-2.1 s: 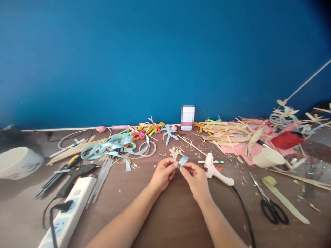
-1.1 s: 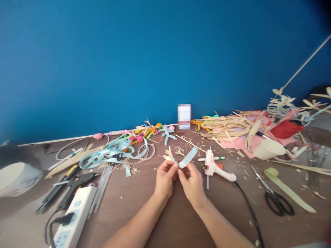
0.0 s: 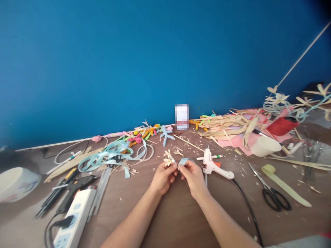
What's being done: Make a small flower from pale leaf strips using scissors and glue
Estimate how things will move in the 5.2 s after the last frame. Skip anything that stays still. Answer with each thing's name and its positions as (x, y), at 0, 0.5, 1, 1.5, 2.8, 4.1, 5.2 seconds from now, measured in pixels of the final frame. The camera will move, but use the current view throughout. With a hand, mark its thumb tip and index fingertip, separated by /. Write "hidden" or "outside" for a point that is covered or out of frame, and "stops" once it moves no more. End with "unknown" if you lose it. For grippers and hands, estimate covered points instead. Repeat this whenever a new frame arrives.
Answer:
pale leaf flower on wire stem: (170, 159) (171, 159) (171, 158) (173, 155) (174, 156) (161, 150) (163, 151)
short light blue ribbon: (184, 161) (187, 162) (189, 160) (189, 157) (188, 157) (175, 154) (170, 156)
left hand: (178, 164)/(176, 168) (179, 164)/(180, 170) (179, 165)/(179, 168) (179, 165)/(180, 164) (178, 166)/(179, 167) (164, 157)/(165, 159) (167, 158)/(169, 159)
right hand: (179, 165)/(179, 169) (181, 165)/(183, 171) (182, 164)/(183, 169) (180, 167)/(179, 171) (177, 167)/(177, 168) (193, 157)/(192, 159) (168, 161)/(170, 166)

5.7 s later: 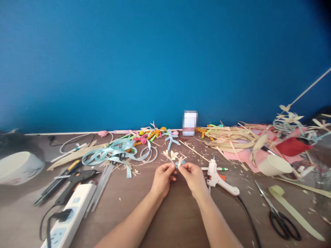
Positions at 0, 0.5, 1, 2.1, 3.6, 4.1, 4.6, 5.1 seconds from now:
pale leaf flower on wire stem: (172, 158) (176, 160) (173, 159) (171, 158) (175, 160) (178, 160) (179, 157) (181, 159)
short light blue ribbon: (180, 163) (184, 164) (181, 162) (178, 160) (186, 168) stops
left hand: (176, 165)/(176, 166) (178, 168)/(179, 168) (178, 167)/(178, 170) (176, 165)/(177, 169) (179, 167)/(179, 169) (180, 168)/(181, 168) (182, 170)/(183, 165) (182, 171)/(184, 166)

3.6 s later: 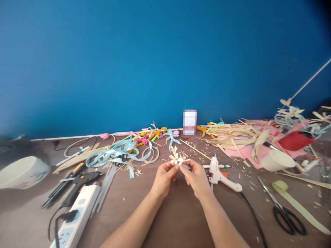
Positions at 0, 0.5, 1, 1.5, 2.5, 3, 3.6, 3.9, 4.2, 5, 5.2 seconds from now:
short light blue ribbon: (187, 167) (188, 167) (189, 167) (188, 166) (187, 166) (186, 166) (183, 165) (181, 165) (180, 164) stops
right hand: (180, 165)/(181, 167) (181, 165)/(182, 168) (182, 166)/(182, 168) (182, 164)/(183, 167) (182, 165)/(183, 168) (181, 165)/(181, 168) (181, 164)/(182, 167) (181, 164)/(183, 166) (180, 164)/(183, 169) (178, 167)/(174, 161) (178, 169)/(174, 160)

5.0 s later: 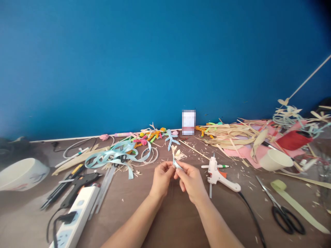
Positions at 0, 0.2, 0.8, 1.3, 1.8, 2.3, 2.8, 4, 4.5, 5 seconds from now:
pale leaf flower on wire stem: (176, 155) (176, 155) (176, 155) (175, 155) (177, 155) (181, 158) (181, 159) (179, 157) (177, 157) (178, 162)
short light blue ribbon: (177, 165) (177, 165) (178, 166) (184, 167) (175, 171) (177, 169) (178, 168) (176, 168) (176, 169) (176, 174)
left hand: (177, 165)/(178, 166) (177, 165)/(178, 166) (176, 165)/(177, 166) (177, 165)/(176, 167) (177, 166)/(178, 167) (179, 167)/(179, 168) (179, 169)/(180, 168) (180, 169)/(181, 170) (179, 170)/(180, 170) (178, 175)/(182, 173)
right hand: (177, 167)/(172, 161) (177, 169)/(173, 160) (179, 169)/(174, 162) (187, 169)/(184, 170) (177, 171)/(174, 170) (177, 167)/(183, 164) (179, 166)/(184, 166) (179, 164)/(180, 166) (181, 170)/(179, 167) (180, 171)/(181, 170)

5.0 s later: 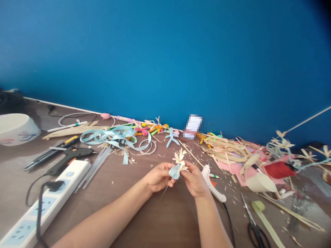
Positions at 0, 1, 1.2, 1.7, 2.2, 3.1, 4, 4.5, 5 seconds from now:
short light blue ribbon: (175, 172) (177, 161) (178, 164) (184, 166) (182, 168) (178, 165) (180, 165) (177, 165) (176, 167)
left hand: (176, 172)/(180, 172) (176, 167)/(177, 169) (176, 170)/(178, 172) (179, 174)/(180, 176) (180, 174)/(182, 174) (177, 171)/(180, 165) stops
right hand: (179, 170)/(180, 169) (185, 163)/(181, 163) (185, 162)/(182, 166) (182, 165)/(184, 169) (182, 167)/(186, 164) (178, 165)/(178, 164) (180, 167)/(180, 160) (178, 166)/(178, 168) (177, 166)/(177, 168)

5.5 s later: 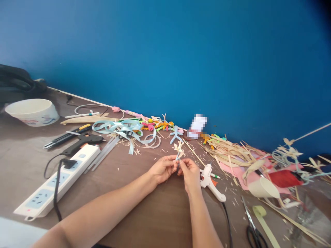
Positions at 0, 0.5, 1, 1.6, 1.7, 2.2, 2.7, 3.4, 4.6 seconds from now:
pale leaf flower on wire stem: (179, 151) (179, 151) (180, 151) (189, 154) (190, 154) (188, 154) (188, 153) (188, 153) (194, 188)
short light blue ribbon: (178, 160) (179, 164) (179, 160) (182, 160) (183, 161) (182, 166) (182, 163) (178, 165) (186, 171)
left hand: (178, 162)/(180, 159) (178, 161)/(179, 158) (179, 160)/(179, 158) (182, 163)/(182, 156) (180, 161)/(182, 161) (179, 164)/(180, 166) (181, 164)/(179, 165) (179, 160)/(178, 162) (180, 169)/(182, 173)
right hand: (180, 160)/(180, 163) (181, 160)/(181, 163) (179, 162)/(179, 164) (181, 161)/(182, 164) (182, 160)/(183, 164) (182, 161)/(183, 165) (181, 161)/(181, 164) (178, 162)/(179, 165) (188, 161)/(191, 168)

